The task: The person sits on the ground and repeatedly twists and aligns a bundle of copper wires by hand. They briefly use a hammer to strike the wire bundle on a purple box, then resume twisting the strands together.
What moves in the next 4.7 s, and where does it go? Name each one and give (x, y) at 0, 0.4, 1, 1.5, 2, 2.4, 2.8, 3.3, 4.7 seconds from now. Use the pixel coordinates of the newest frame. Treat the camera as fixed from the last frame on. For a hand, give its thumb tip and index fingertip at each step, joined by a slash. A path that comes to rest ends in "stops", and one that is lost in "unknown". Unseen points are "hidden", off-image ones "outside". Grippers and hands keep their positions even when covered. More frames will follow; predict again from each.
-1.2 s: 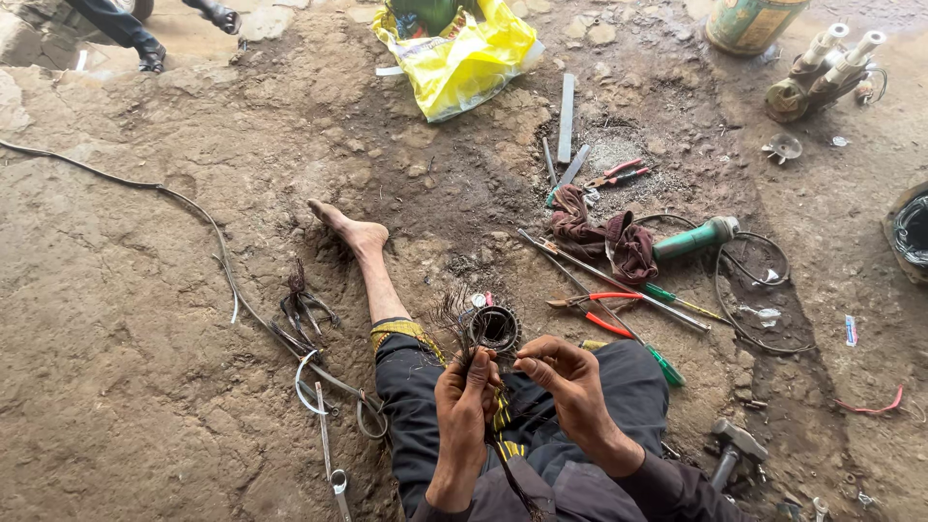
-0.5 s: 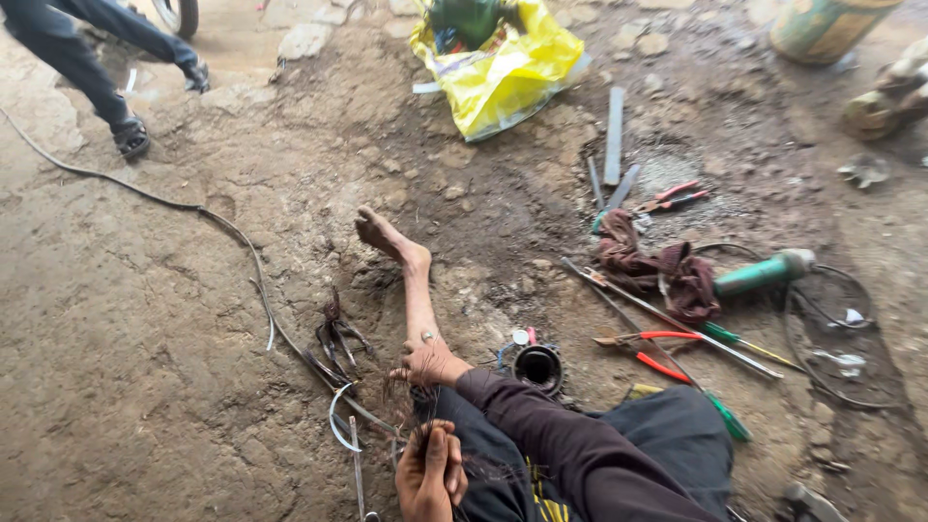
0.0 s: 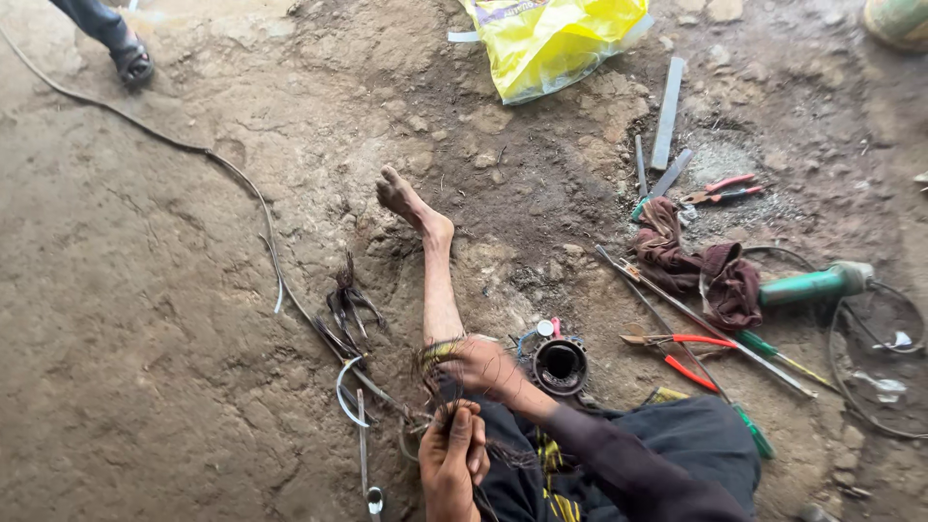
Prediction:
bundle of copper wires: (451, 405) (482, 463) (481, 519) (421, 480) (384, 448) (408, 489) outside outside outside
left hand: (460, 415)/(475, 411) (495, 470)/(512, 461) outside/(514, 520) (436, 475)/(455, 468) (396, 446)/(413, 444) (422, 482)/(439, 475) outside outside outside
right hand: (438, 376)/(439, 359) (548, 468)/(559, 472) outside (464, 396)/(468, 369) (406, 344)/(408, 327) (415, 393)/(422, 380) outside/(627, 505) outside outside

